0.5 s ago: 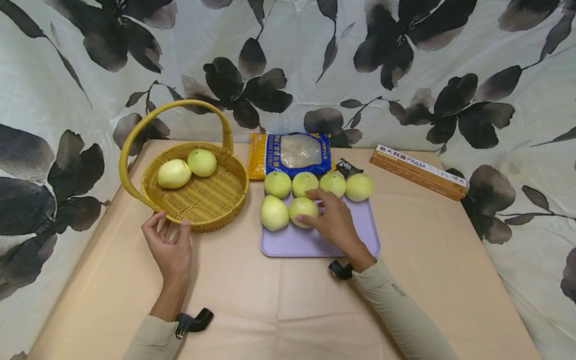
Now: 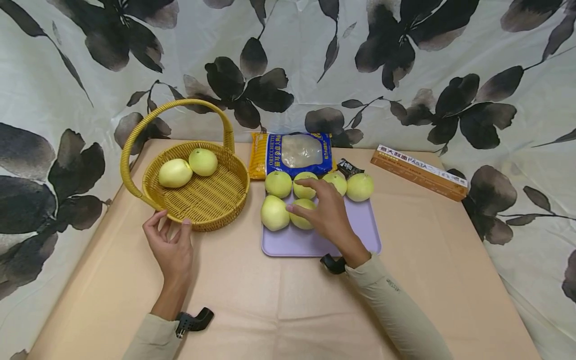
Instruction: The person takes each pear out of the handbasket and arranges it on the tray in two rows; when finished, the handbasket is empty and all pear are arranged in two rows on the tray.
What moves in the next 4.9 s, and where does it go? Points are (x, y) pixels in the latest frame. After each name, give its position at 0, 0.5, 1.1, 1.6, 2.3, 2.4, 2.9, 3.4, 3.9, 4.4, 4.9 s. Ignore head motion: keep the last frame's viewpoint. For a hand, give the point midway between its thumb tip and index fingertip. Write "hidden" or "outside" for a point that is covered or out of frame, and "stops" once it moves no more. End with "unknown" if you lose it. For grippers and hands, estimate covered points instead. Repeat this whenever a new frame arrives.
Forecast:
round green pear: (203, 162) (203, 162) (203, 162) (201, 162) (202, 162) (202, 162) (206, 176) (214, 174) (261, 185) (315, 194) (334, 212)
right hand: (289, 195) (232, 182) (193, 163) (188, 154) (187, 156) (189, 159) (192, 173) (201, 170) (252, 180) (310, 189) (330, 207)

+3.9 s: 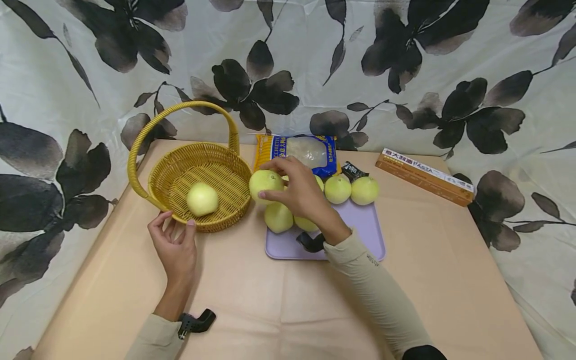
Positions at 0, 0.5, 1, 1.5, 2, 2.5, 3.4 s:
round green pear: (266, 187) (320, 197) (339, 214) stops
right hand: (257, 181) (315, 191) (335, 210) (328, 203) (253, 193) (195, 191) (188, 190)

